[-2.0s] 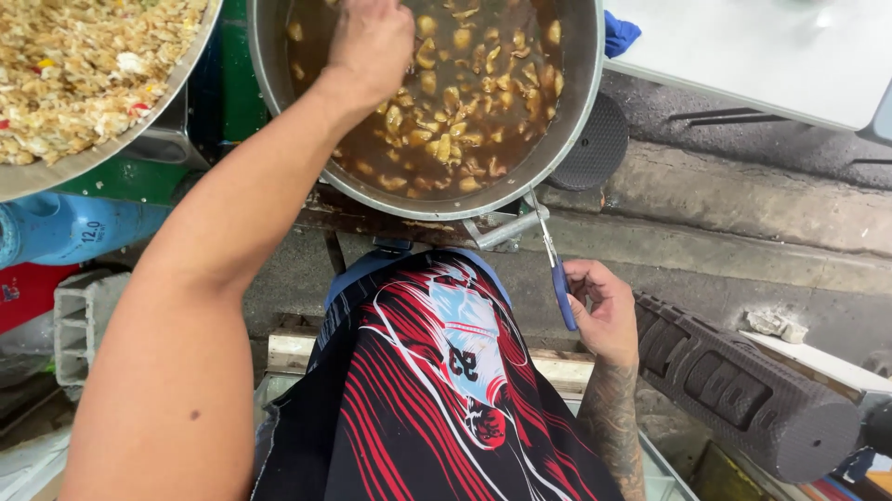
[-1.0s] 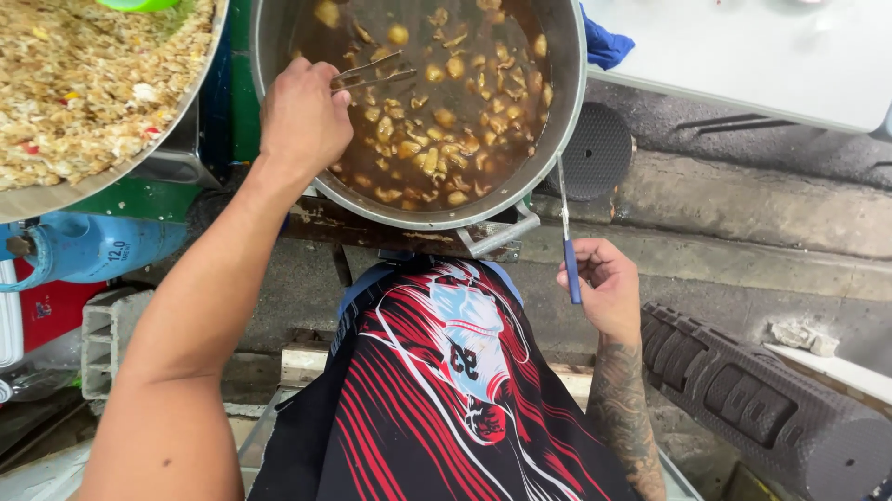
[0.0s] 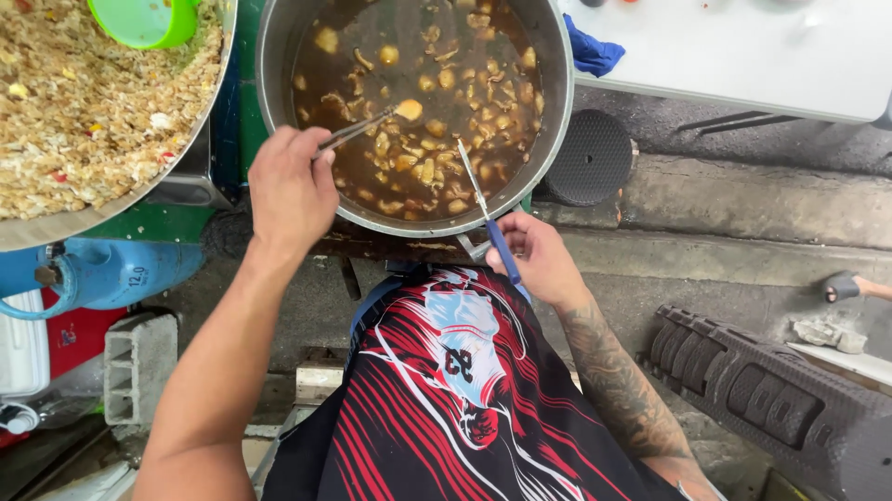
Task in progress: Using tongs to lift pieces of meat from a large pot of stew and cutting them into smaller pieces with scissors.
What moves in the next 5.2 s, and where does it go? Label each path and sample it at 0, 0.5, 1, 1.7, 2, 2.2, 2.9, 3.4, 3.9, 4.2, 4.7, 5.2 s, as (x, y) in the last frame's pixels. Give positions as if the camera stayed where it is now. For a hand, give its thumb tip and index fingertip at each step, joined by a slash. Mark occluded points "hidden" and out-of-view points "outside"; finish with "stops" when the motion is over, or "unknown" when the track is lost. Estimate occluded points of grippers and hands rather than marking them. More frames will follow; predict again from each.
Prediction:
metal tongs: (351, 131) (397, 167) (391, 180) (417, 169) (435, 158) (422, 154) (373, 148) (358, 155) (352, 155) (350, 155) (348, 171) (362, 177)
blue-handled scissors: (486, 216) (446, 191) (437, 200) (500, 242) (518, 235) (517, 230) (487, 224) (479, 204) (511, 213) (469, 205) (433, 194) (427, 184)
round yellowish meat piece: (408, 109) (441, 143) (425, 157) hidden hidden hidden hidden hidden hidden hidden hidden hidden
left hand: (327, 154)/(327, 136) (370, 201)/(367, 180) (361, 211)/(360, 195) (398, 186)/(389, 170) (411, 180)/(414, 163) (394, 180)/(398, 166) (349, 165)/(354, 161) (333, 176)/(333, 169) (336, 170)/(331, 163) (327, 174)/(327, 169) (317, 201)/(315, 185) (332, 214)/(327, 195)
right hand: (482, 253)/(490, 235) (439, 215)/(446, 225) (431, 207)/(434, 230) (494, 268)/(492, 270) (514, 263)/(512, 265) (512, 258)/(515, 259) (486, 271)/(519, 235) (485, 243)/(507, 215) (516, 269)/(545, 225) (471, 256)/(491, 221) (432, 223)/(452, 225) (427, 195)/(439, 218)

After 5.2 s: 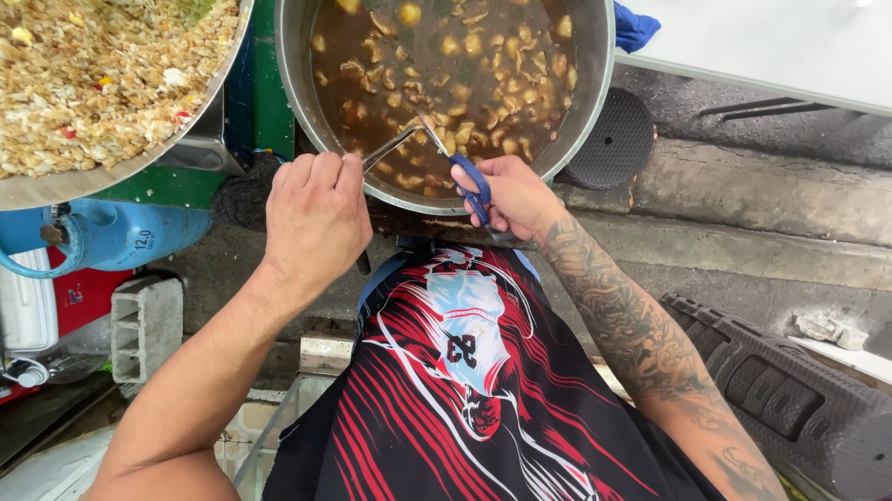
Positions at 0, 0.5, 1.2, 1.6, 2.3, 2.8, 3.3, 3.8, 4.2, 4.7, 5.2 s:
metal tongs: (386, 147) (379, 169) (393, 158) (419, 169) (432, 179) (439, 187) (437, 193) (421, 192) (342, 46) (345, 23) (348, 17)
blue-handled scissors: (452, 159) (495, 160) (496, 217) (481, 202) (481, 209) (484, 205) (480, 212) (482, 217) (499, 207) (520, 207) (522, 209)
oval yellowish meat piece: hidden hidden (430, 154) (467, 153) (476, 161) (477, 163) (471, 171) (456, 171) hidden hidden hidden
large fatty meat piece: (348, 4) (348, 4) (348, 4) (348, 4) (348, 4) (348, 4) (348, 4) (348, 4) (348, 4) (348, 4) outside
left hand: (353, 186)/(349, 166) (350, 190)/(351, 177) (348, 180)/(357, 164) (365, 198)/(377, 179) (383, 209)/(392, 185) (391, 228)/(403, 200) (394, 230)/(403, 206) (377, 223)/(383, 200) (336, 104)/(324, 81) (338, 40)/(331, 63) (341, 33)/(332, 39)
right hand: (451, 170)/(462, 195) (497, 194)/(505, 193) (496, 256)/(502, 244) (484, 245)/(498, 233) (473, 245)/(484, 246) (486, 221)/(482, 244) (487, 220)/(476, 248) (482, 230)/(484, 251) (507, 231)/(499, 240) (527, 232)/(519, 236) (529, 239)/(525, 241)

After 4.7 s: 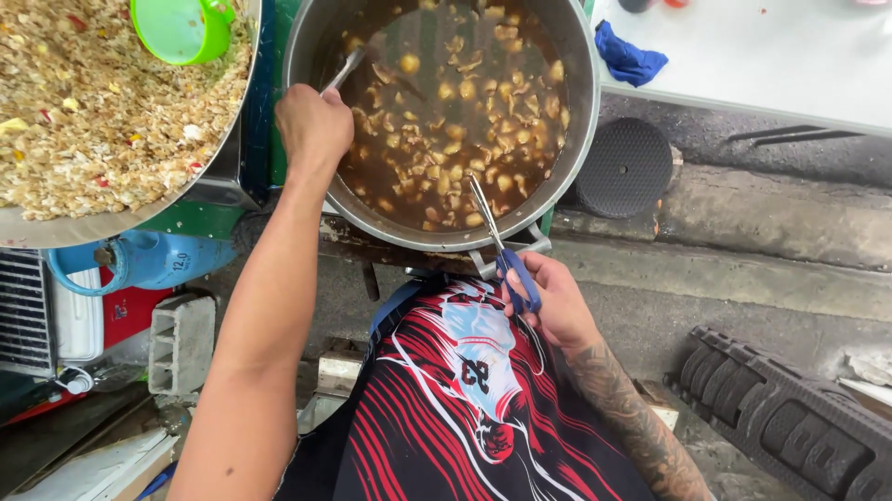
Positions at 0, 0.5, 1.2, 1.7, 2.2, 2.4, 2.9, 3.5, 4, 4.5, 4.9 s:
metal tongs: (340, 77) (344, 71) (386, 138) (387, 175) (383, 186) (371, 184) (354, 183) (350, 189) (356, 191) (361, 176) (352, 171)
blue-handled scissors: (500, 246) (502, 248) (469, 175) (466, 173) (468, 180) (466, 183) (473, 190) (475, 196) (472, 196) (450, 187) (450, 191)
large fatty meat piece: (354, 45) (355, 39) (422, 100) (433, 142) (433, 150) (423, 145) (415, 157) (419, 169) (424, 176) (422, 145) (412, 135)
left hand: (333, 92)/(328, 111) (337, 85)/(330, 90) (351, 186)/(356, 156) (348, 226)/(357, 196) (335, 232)/(345, 204) (328, 224)/(340, 198) (290, 207)/(316, 191) (284, 202)/(303, 193) (294, 204)/(307, 193) (297, 220)/(318, 193) (287, 212)/(308, 186)
right hand: (506, 271)/(500, 274) (507, 278)/(505, 279) (466, 218)/(483, 215) (466, 192)/(479, 209) (466, 200)/(476, 213) (466, 209)/(478, 213) (484, 208)/(482, 217) (489, 220)/(485, 216) (481, 225)/(483, 219) (456, 202)/(454, 219) (459, 207)/(456, 226)

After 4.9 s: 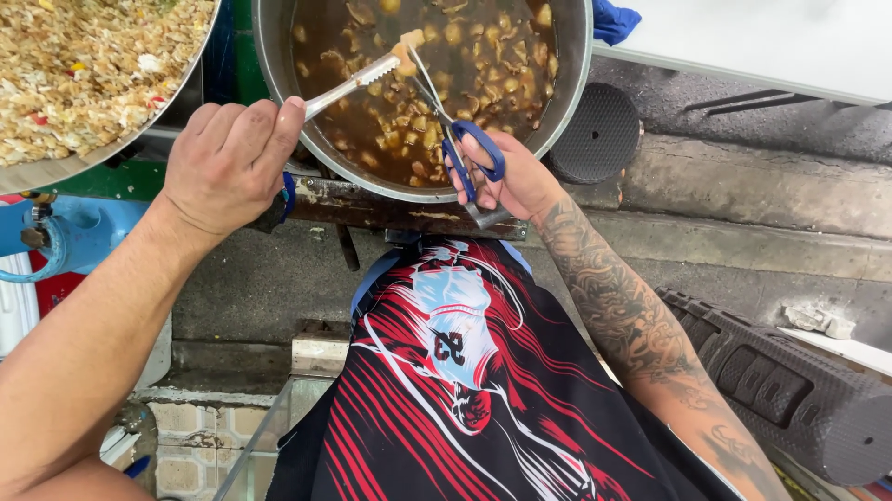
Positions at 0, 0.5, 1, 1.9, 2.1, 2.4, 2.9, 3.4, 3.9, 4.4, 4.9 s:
metal tongs: (343, 90) (343, 107) (329, 104) (299, 100) (319, 127) (352, 114) (353, 120) (334, 135) (320, 64) (328, 61) (332, 94)
blue-handled scissors: (446, 121) (442, 128) (444, 138) (444, 122) (488, 126) (487, 145) (447, 144) (462, 143) (528, 158) (519, 157) (516, 157)
large fatty meat piece: (407, 53) (404, 82) (393, 75) hidden hidden hidden hidden hidden hidden hidden hidden
left hand: (271, 135)/(294, 107) (277, 124)/(297, 114) (255, 114)/(276, 104) (263, 130)/(260, 104) (292, 144)/(288, 127) (329, 127)/(328, 118) (328, 132)/(322, 132) (309, 150)/(297, 141) (295, 96)/(280, 67) (308, 81)/(298, 54) (295, 109)/(301, 94)
right hand: (457, 136)/(452, 161) (462, 141)/(451, 168) (474, 140)/(454, 177) (447, 167)/(481, 131) (492, 179)/(530, 143) (495, 196)/(529, 160) (457, 189)/(489, 146) (481, 187)/(498, 150) (535, 197)/(568, 175) (528, 197)/(561, 177) (526, 197)/(558, 176)

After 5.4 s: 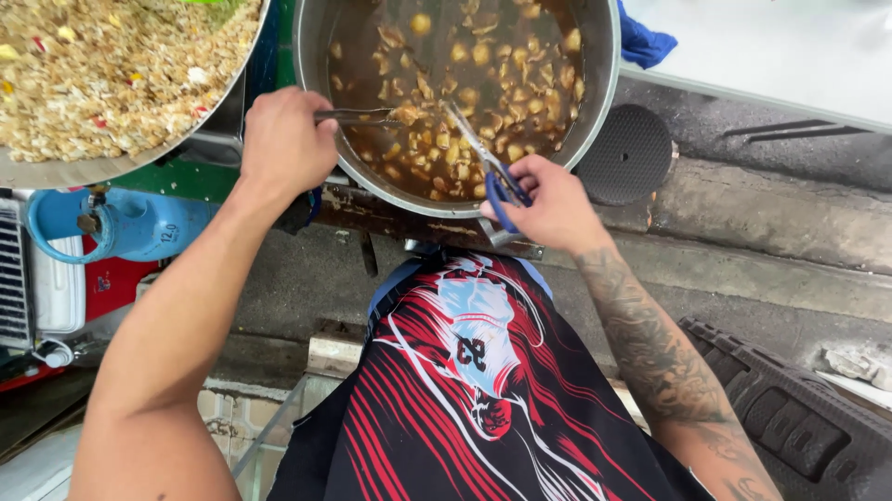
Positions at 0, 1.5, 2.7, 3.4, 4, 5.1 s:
metal tongs: (355, 117) (357, 120) (342, 133) (344, 138) (342, 130) (353, 120)
blue-handled scissors: (486, 159) (448, 140) (454, 142) (451, 154) (455, 154) (445, 151)
brown meat strip: (408, 113) (413, 97) (418, 97) (416, 107) (410, 109) (418, 101)
left hand: (330, 119)/(327, 115) (335, 142)/(327, 125) (305, 155)/(307, 141) (311, 156)/(313, 145) (303, 142)/(307, 135) (310, 138)/(313, 133)
right hand: (484, 209)/(501, 187) (454, 182)/(466, 166) (452, 179)/(461, 164) (446, 197)/(462, 179) (454, 196)/(468, 182) (456, 181)/(447, 180)

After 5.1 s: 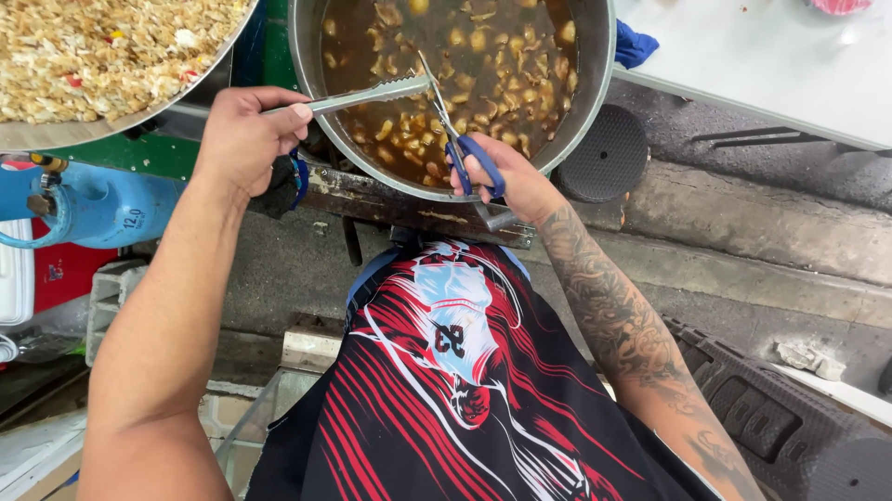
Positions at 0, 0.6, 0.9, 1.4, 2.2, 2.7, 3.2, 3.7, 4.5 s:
metal tongs: (357, 97) (365, 120) (363, 118) (386, 105) (369, 105) (373, 119) (357, 130) (362, 65) (361, 33)
blue-handled scissors: (452, 132) (474, 152) (472, 145) (461, 129) (461, 134) (466, 136) (464, 162) (525, 153) (523, 150)
brown meat strip: (425, 81) (436, 114) (435, 114) (447, 66) (435, 71) (436, 89) (428, 116) hidden hidden
left hand: (312, 114)/(315, 109) (310, 125)/(315, 128) (306, 127)/(313, 125) (339, 135)/(346, 126) (317, 130)/(324, 118) (317, 135)/(324, 125) (312, 130)/(318, 130) (346, 79)/(333, 93) (329, 48)/(341, 56)
right hand: (464, 162)/(451, 163) (517, 166)/(479, 181) (501, 175)/(481, 185) (475, 153)/(456, 166) (479, 160)/(467, 176) (486, 157)/(467, 175) (467, 187)/(484, 192) (523, 189)/(529, 188) (523, 196)/(528, 187)

